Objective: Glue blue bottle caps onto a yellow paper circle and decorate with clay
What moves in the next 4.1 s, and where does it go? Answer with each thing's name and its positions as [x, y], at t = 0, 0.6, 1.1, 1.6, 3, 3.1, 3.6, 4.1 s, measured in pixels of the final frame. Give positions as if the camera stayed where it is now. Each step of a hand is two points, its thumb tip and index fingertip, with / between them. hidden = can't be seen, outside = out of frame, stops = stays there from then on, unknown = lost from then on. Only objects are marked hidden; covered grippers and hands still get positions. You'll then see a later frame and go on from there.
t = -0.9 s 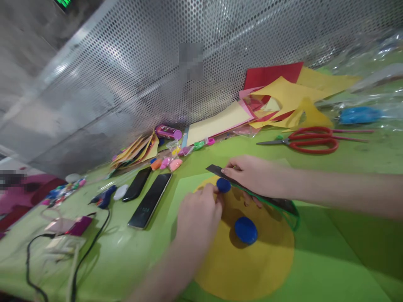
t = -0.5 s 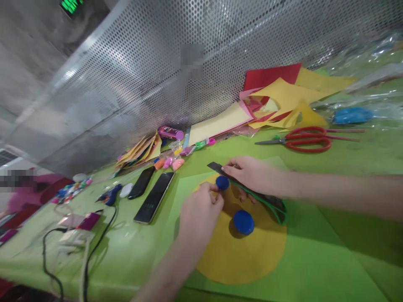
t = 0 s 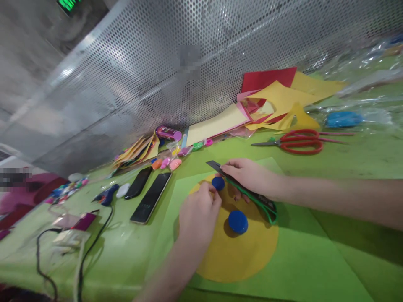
green and black utility knife: [244, 190] [245, 190] [245, 190] [244, 191] [244, 191] [243, 191] [243, 184] [235, 172]
left hand: [212, 195]/[214, 196] [212, 195]/[212, 197] [213, 194]/[213, 195] [212, 195]/[213, 196] [196, 178]/[194, 182] [181, 168]/[184, 168] [184, 157]/[186, 164] [188, 150]/[195, 150]
right hand: [222, 167]/[222, 178] [223, 167]/[223, 178] [222, 167]/[223, 178] [222, 166]/[221, 177] [220, 171]/[220, 181] [220, 170]/[220, 181] [222, 162]/[222, 173] [218, 160]/[217, 171]

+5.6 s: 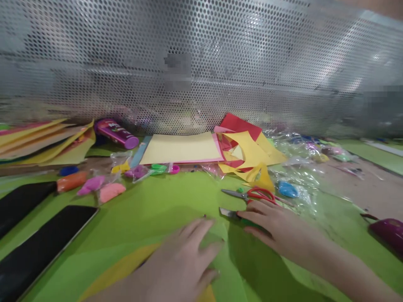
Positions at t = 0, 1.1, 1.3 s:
red-handled scissors: [252, 196] [254, 188] [242, 199]
right hand: [251, 219]/[237, 211] [251, 203]/[251, 190] [239, 219]/[238, 202]

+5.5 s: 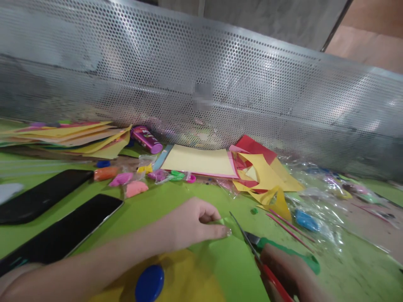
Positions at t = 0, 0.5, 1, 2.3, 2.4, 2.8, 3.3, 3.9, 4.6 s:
red-handled scissors: hidden hidden [266, 266] [285, 278] [285, 280] [285, 252] [279, 229] [267, 258] [260, 266]
green sheet with yellow circle and blue caps: [179, 284] [178, 287] [177, 291] outside outside outside [183, 289] outside outside
left hand: [232, 235]/[216, 239] [234, 239]/[214, 242] [235, 245]/[217, 246] [235, 266]/[212, 263] [234, 265]/[213, 263] [225, 232]/[211, 236] [200, 180]/[196, 187] [228, 235]/[235, 205] [230, 216]/[226, 211]

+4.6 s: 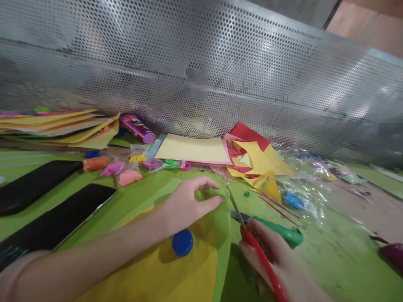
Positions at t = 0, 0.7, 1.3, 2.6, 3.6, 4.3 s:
red-handled scissors: [251, 239] [249, 240] [249, 240] [250, 240] [260, 239] [256, 232]
left hand: [223, 197]/[220, 194] [222, 198]/[220, 191] [223, 196]/[219, 192] [226, 201]/[221, 197] [229, 209]/[226, 212] [224, 192]/[221, 200]
right hand: [235, 238]/[249, 252] [234, 237]/[250, 252] [232, 244]/[246, 251] [236, 243]/[252, 252] [252, 248]/[264, 252] [242, 232]/[249, 244]

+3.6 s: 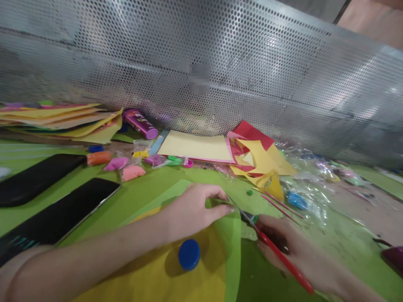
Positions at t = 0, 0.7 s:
left hand: [234, 207]/[231, 210] [229, 191]/[226, 198]
right hand: [256, 247]/[268, 251] [248, 230]/[254, 243]

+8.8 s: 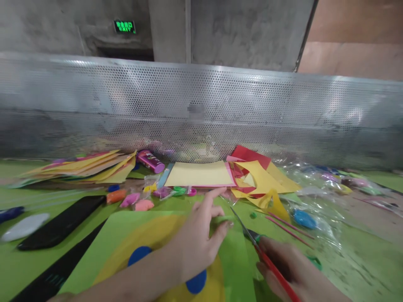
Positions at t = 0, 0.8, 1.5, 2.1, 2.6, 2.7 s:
red-handled scissors: hidden [271, 259] [271, 261] [273, 237] [283, 229] [285, 227]
green sheet with yellow circle and blue caps: [161, 273] [153, 265] [148, 267] [146, 268] [175, 270] [180, 273]
left hand: [229, 219]/[223, 188] [230, 228]/[222, 181] [231, 234]/[225, 183] [233, 238]/[232, 191] [194, 162]/[190, 151] [183, 162]/[179, 156]

